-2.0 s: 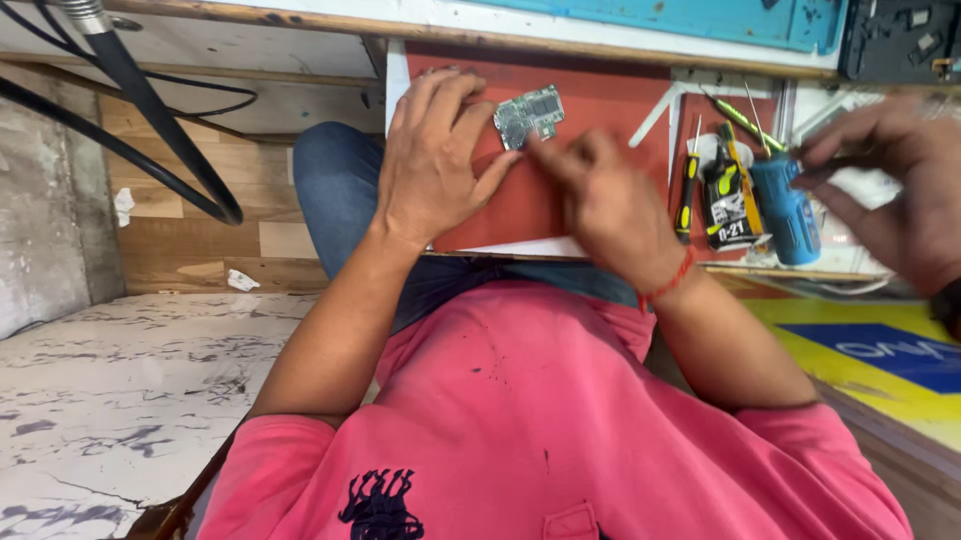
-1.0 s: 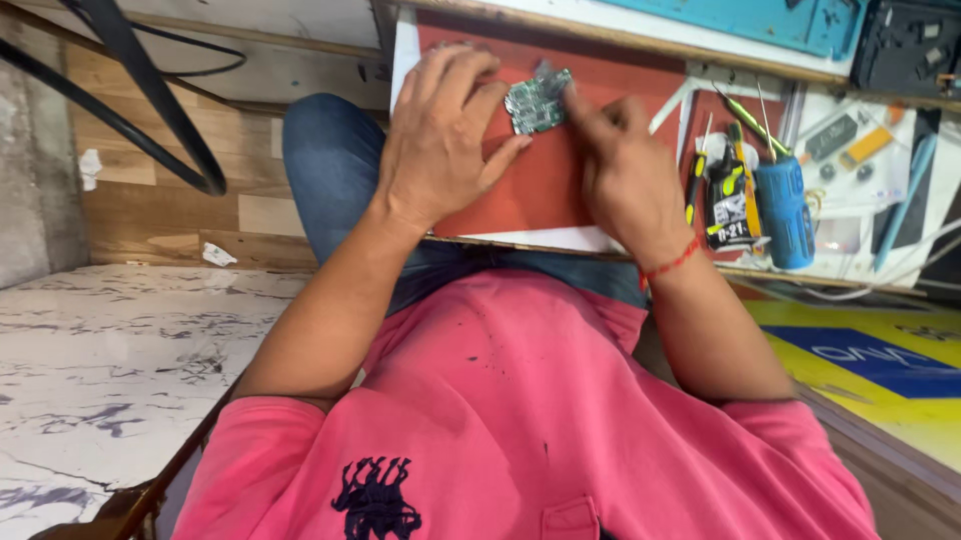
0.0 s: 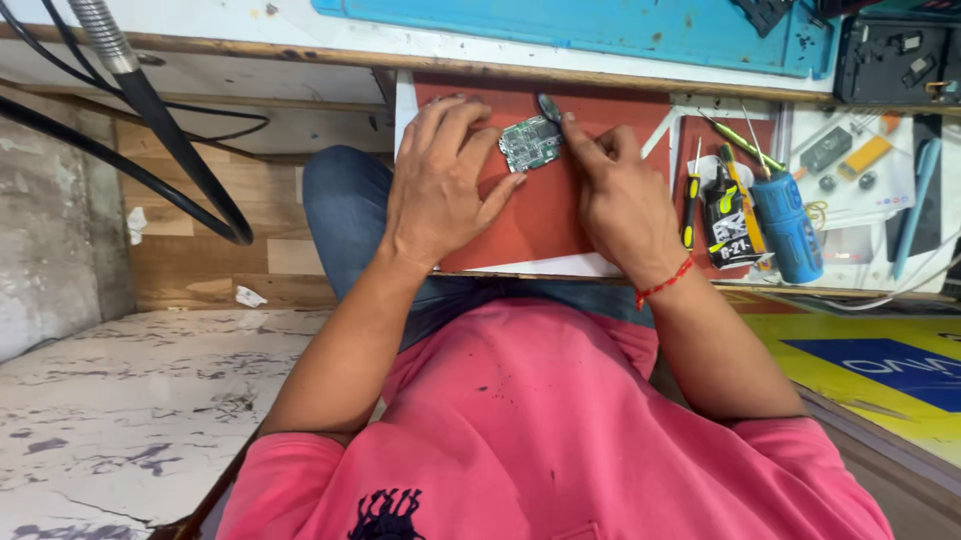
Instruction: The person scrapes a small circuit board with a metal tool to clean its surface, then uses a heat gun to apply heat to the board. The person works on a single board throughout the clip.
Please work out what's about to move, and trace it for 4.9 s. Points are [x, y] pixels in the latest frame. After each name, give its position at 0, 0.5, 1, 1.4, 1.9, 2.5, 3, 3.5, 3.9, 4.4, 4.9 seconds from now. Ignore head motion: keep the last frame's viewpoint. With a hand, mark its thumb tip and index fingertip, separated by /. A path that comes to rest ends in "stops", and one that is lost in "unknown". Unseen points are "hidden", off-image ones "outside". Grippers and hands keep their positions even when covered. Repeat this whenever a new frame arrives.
purple and teal toothbrush: [553, 114] [553, 129] [558, 111] [525, 163] [531, 153] [529, 156] [531, 160] [573, 129] [553, 129] [543, 122] [523, 133]
left hand: [519, 182]/[498, 134] [518, 182]/[497, 134] [519, 183]/[498, 133] [518, 177]/[501, 125] [520, 178]/[500, 130] [514, 179]/[497, 130] [515, 181]/[495, 134] [511, 181]/[491, 132] [512, 182]/[492, 133] [513, 190]/[488, 134] [505, 186]/[478, 146]
right hand: [581, 190]/[548, 142] [582, 201]/[552, 153] [585, 190]/[556, 140] [570, 193]/[540, 143] [580, 194]/[548, 148] [575, 186]/[545, 144] [579, 198]/[543, 155] [582, 165]/[572, 125] [577, 203]/[548, 153] [565, 191]/[544, 146] [562, 195]/[533, 151]

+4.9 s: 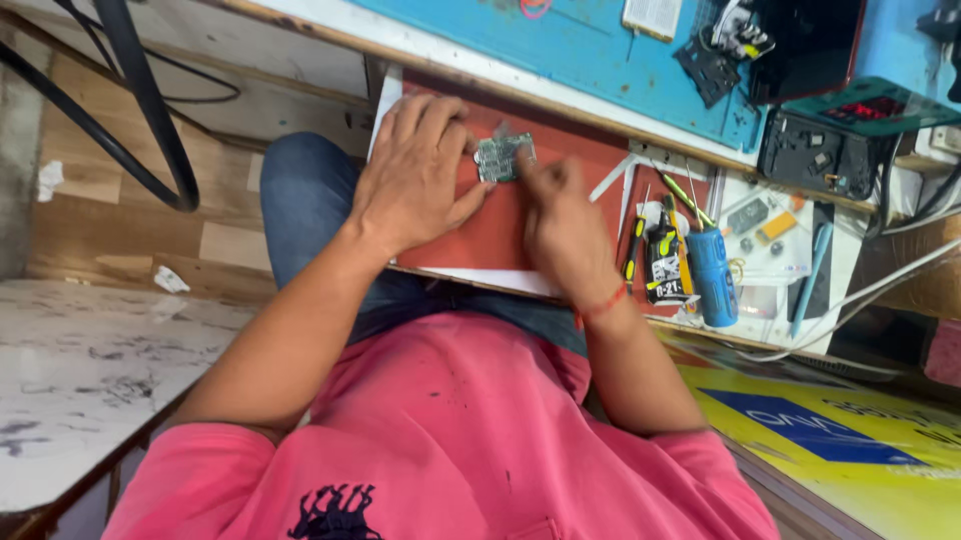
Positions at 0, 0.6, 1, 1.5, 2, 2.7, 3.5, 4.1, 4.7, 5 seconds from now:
small green circuit board: [505, 158] [516, 148] [510, 140] [512, 134] [516, 145] [530, 150] [535, 160] stops
purple and teal toothbrush: [510, 141] [504, 170] [536, 132] [534, 126] [521, 158] [533, 147] [506, 182] [539, 145] [515, 175] [506, 172]
left hand: [487, 186]/[469, 142] [493, 189]/[488, 134] [495, 182]/[485, 133] [496, 182]/[486, 126] [494, 183]/[483, 127] [498, 176]/[493, 127] [498, 197]/[486, 140] [497, 199]/[486, 149] stops
right hand: [537, 206]/[517, 160] [544, 211]/[523, 168] [553, 207]/[532, 157] [563, 206]/[540, 154] [551, 208]/[528, 162] [559, 201]/[537, 158] [552, 218]/[529, 173] [560, 216]/[536, 167] [558, 221]/[529, 175] [543, 215]/[518, 169]

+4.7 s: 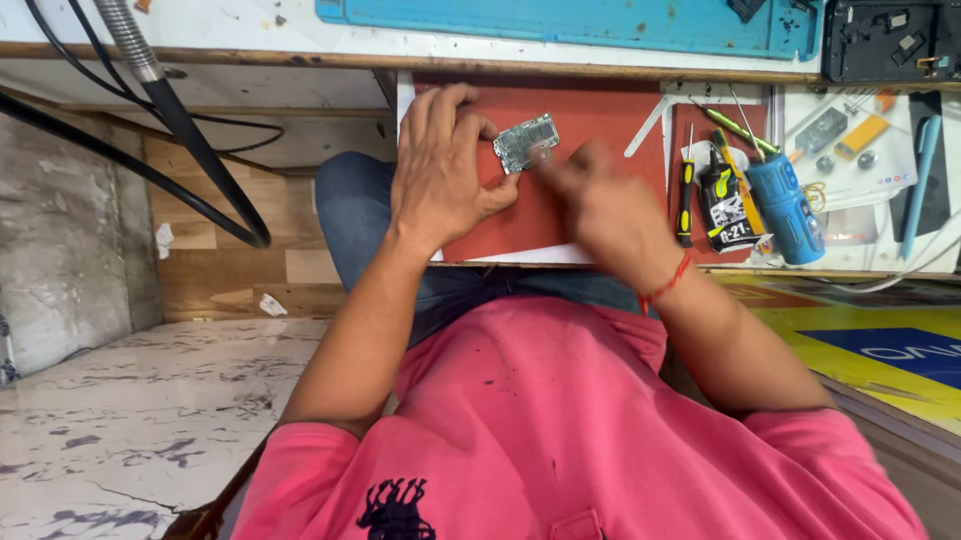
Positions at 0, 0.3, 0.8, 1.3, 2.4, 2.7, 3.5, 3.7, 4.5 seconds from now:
small green circuit board: [526, 143] [525, 140] [519, 139] [513, 136] [495, 141] [495, 141] [495, 141] [495, 141] [502, 160]
purple and teal toothbrush: [529, 153] [519, 152] [511, 159] [497, 143] [587, 141] [623, 140] stops
black heat gun with hose: [126, 33] [126, 33] [126, 33] hidden outside [482, 163] [400, 196] [390, 190] [380, 192]
left hand: [508, 184]/[485, 137] [506, 180]/[483, 132] [502, 175]/[484, 116] [501, 176]/[483, 112] outside [449, 188]/[444, 144] [435, 169]/[426, 143] [440, 172]/[434, 145] [414, 165]/[407, 144]
right hand: [581, 191]/[541, 150] [564, 188]/[528, 147] [555, 193]/[517, 145] [558, 197]/[515, 150] [580, 179]/[599, 130] [551, 148]/[554, 109] [564, 168]/[565, 124] [560, 165]/[556, 114] [548, 161]/[527, 114]

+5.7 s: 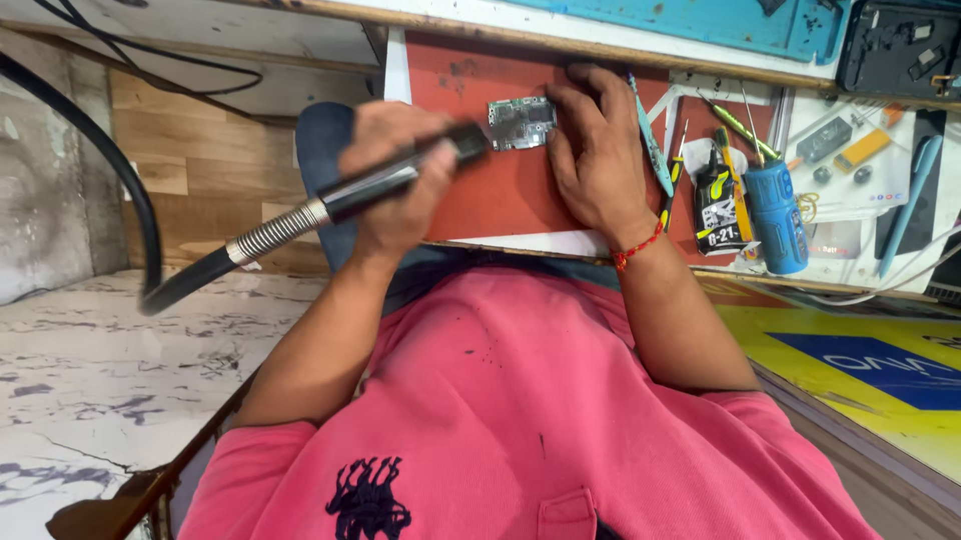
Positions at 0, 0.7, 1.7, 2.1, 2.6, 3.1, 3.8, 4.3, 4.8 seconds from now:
small green circuit board: [521, 121] [530, 120] [557, 96] [562, 93] [548, 88] [549, 96] [576, 115] [560, 115] [553, 117]
black heat gun with hose: [393, 175] [395, 173] [396, 157] [391, 160] [391, 167] [409, 175] [400, 177] [396, 205] [403, 212]
left hand: [448, 151]/[441, 133] [449, 162]/[446, 141] [446, 129]/[430, 98] [438, 130]/[423, 100] [445, 146]/[440, 122] [462, 157]/[452, 132] [446, 154]/[434, 136] [449, 189]/[434, 162] [451, 196]/[436, 169]

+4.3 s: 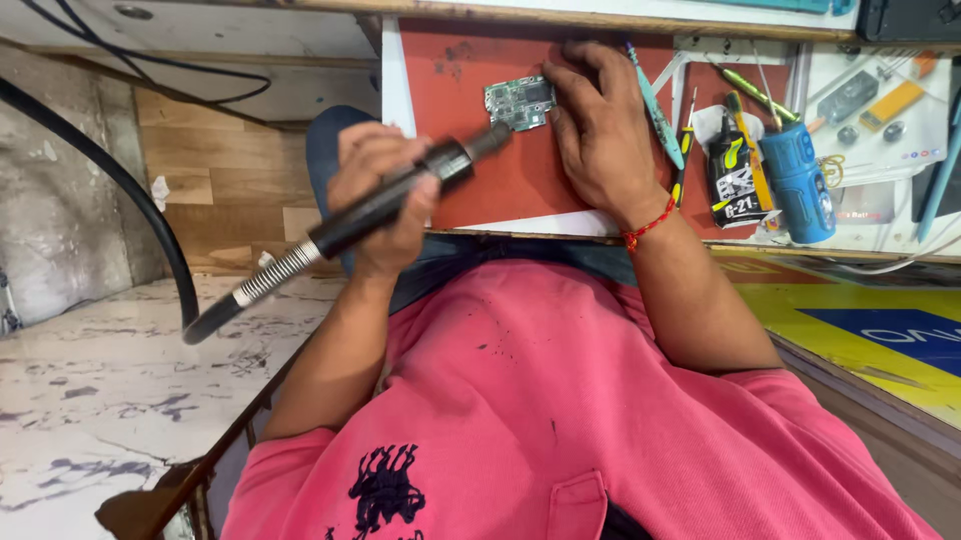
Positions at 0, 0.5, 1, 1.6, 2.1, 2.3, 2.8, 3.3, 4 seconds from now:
black heat gun with hose: [390, 199] [397, 206] [404, 169] [393, 163] [406, 176] [411, 170] [420, 173] [406, 180] [404, 175]
left hand: [441, 181]/[425, 155] [443, 188]/[427, 162] [450, 148]/[428, 121] [441, 136]/[422, 107] [457, 153]/[443, 130] [463, 150]/[444, 123] [477, 159]/[459, 130] [457, 158]/[441, 132] [455, 155]/[438, 132]

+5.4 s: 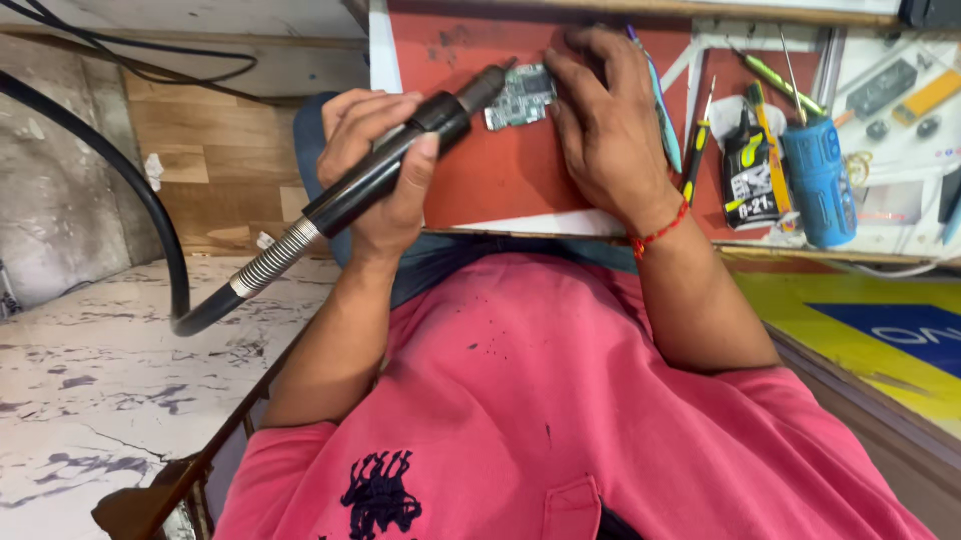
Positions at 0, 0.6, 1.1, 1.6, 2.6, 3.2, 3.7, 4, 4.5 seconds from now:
black heat gun with hose: [384, 166] [392, 177] [386, 169] [395, 181] [338, 179] [369, 197] [356, 168] [392, 189] [386, 161]
left hand: [434, 140]/[408, 109] [442, 159]/[423, 127] [438, 143]/[414, 110] [456, 164]/[436, 135] [375, 151]/[361, 121] [422, 182]/[402, 151] [408, 146]/[387, 118] [456, 175]/[433, 137] [439, 145]/[413, 117]

